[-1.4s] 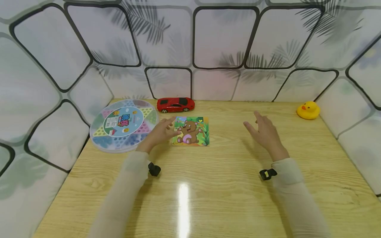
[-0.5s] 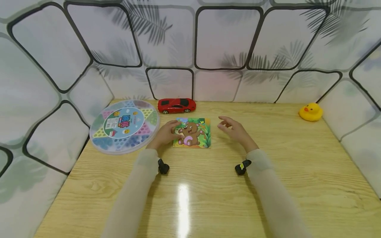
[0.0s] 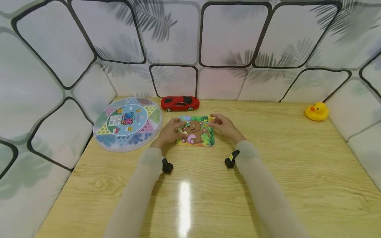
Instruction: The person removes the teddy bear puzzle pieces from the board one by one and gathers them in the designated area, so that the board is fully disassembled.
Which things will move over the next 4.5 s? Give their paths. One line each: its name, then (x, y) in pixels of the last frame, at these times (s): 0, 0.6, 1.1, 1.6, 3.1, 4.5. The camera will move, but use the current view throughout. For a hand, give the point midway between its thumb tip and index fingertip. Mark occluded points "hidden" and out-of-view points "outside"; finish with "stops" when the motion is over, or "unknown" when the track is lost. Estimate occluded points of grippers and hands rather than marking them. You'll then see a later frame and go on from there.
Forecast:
left hand: (186, 128) (188, 129) (187, 130) (190, 130) (193, 130) (200, 132)

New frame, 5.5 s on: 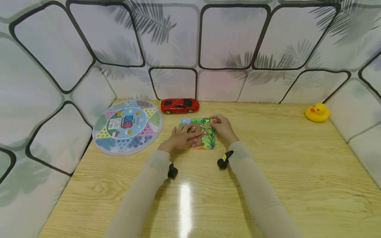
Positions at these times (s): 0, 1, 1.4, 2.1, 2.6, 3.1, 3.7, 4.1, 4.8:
green and yellow corner puzzle piece: (208, 122) (226, 119) stops
right hand: (210, 121) (229, 116) (229, 118) (230, 119) (225, 118) (206, 122) (201, 124) stops

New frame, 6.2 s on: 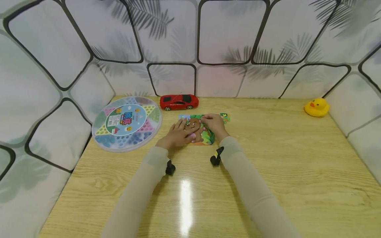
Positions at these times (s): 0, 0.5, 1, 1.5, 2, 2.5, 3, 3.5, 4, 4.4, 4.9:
green and brown edge puzzle piece: (196, 119) (197, 119) (221, 114) (239, 116) stops
right hand: (200, 120) (203, 117) (227, 111) (245, 114) (246, 115) (247, 117) (246, 117) (243, 115) (224, 113) (204, 116) (193, 118)

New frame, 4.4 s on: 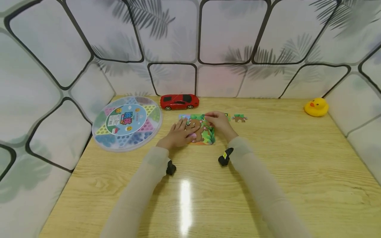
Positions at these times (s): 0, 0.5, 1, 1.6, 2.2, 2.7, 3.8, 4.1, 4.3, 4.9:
right hand: (204, 116) (193, 118) (190, 120) (190, 119) (189, 118) (190, 118) (190, 118) (190, 118) (190, 118) (193, 116)

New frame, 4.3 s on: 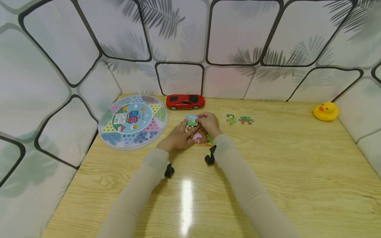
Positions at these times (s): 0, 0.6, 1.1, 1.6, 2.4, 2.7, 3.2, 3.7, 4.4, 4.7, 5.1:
blue and green corner puzzle piece: (191, 121) (193, 121) (207, 115) (236, 110) (262, 116) (263, 119) stops
right hand: (196, 118) (199, 116) (210, 111) (239, 106) (264, 112) (266, 115) (265, 117) (267, 117) (266, 113) (257, 110) (247, 112)

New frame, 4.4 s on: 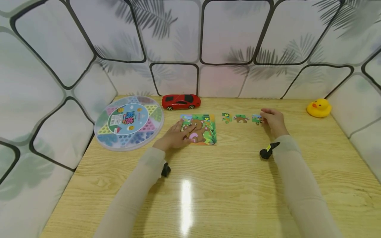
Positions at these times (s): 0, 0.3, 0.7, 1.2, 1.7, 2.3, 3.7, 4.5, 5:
right hand: (260, 112) (252, 109) (242, 110) (225, 115) (214, 121) (210, 125) stops

